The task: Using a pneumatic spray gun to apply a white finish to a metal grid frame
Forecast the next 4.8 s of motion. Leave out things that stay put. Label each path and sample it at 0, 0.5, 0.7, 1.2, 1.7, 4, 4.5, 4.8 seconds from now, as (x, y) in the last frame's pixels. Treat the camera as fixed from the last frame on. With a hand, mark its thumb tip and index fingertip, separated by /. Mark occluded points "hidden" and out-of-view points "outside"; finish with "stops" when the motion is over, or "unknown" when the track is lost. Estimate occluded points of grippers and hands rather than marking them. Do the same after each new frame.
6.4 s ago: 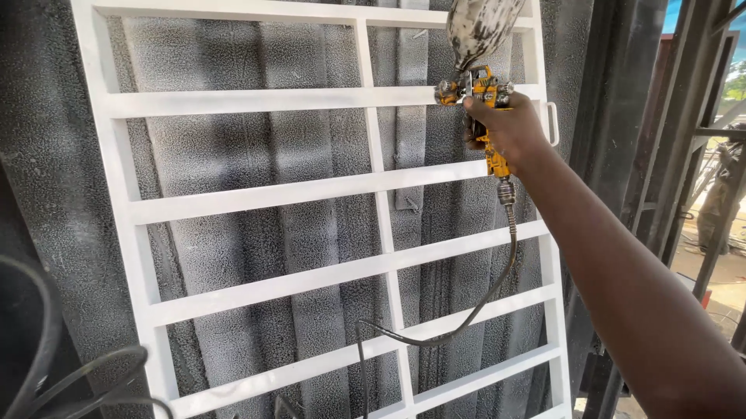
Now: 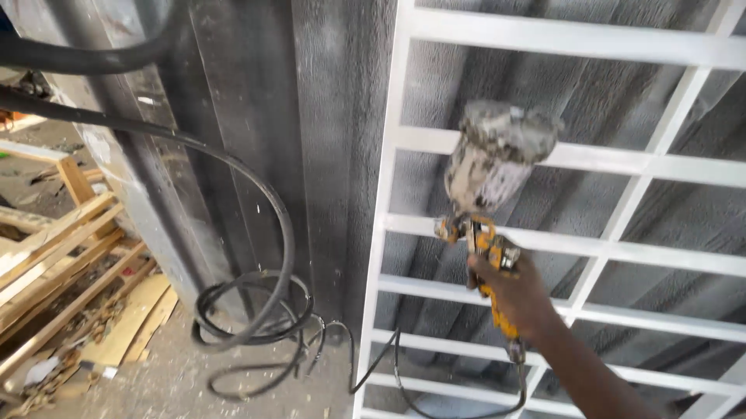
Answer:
yellow spray gun with paint cup: (485, 227) (452, 317) (463, 332) (482, 368) (463, 373) (722, 391) (603, 363) (574, 363)
black air hose: hidden hidden (287, 290) (326, 320) (335, 318) (428, 397) (411, 406) (393, 396)
right hand: (470, 254)/(470, 265) (442, 349)/(440, 363) (448, 358)/(442, 365) (468, 397)/(466, 402) (449, 402)/(448, 408) (716, 403)/(710, 418) (602, 382)/(599, 393) (568, 385)/(567, 396)

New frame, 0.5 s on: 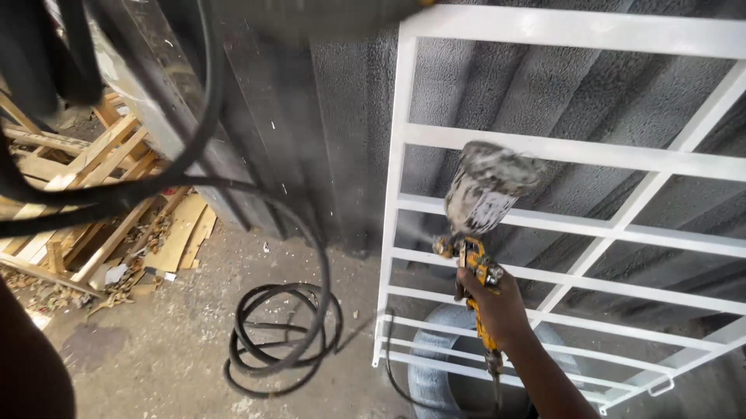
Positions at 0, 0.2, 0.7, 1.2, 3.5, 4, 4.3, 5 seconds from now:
yellow spray gun with paint cup: (476, 239) (486, 254) (505, 288) (484, 292) outside (640, 287) (607, 286) (488, 265)
black air hose: hidden (251, 208) (321, 242) (333, 240) (444, 314) (424, 324) (405, 316) (380, 331)
right hand: (462, 269)/(460, 282) (468, 278)/(462, 285) (486, 314)/(484, 319) (467, 318)/(466, 322) outside (634, 306)/(629, 315) (595, 307)/(593, 317) (483, 287)/(483, 298)

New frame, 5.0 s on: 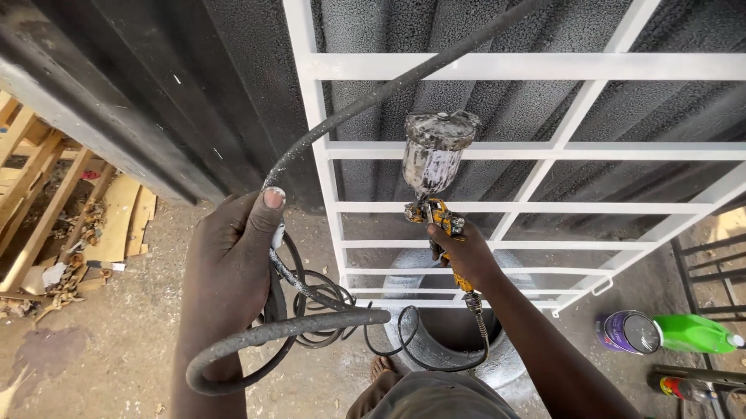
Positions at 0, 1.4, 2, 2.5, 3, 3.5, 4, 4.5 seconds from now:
yellow spray gun with paint cup: (434, 205) (476, 301) outside outside outside outside outside outside
black air hose: (291, 308) (383, 293) outside outside outside outside outside outside
left hand: (278, 191)/(249, 247) (366, 254)/(350, 269) outside outside outside outside outside outside
right hand: (430, 228)/(431, 239) (477, 332)/(472, 333) outside unknown

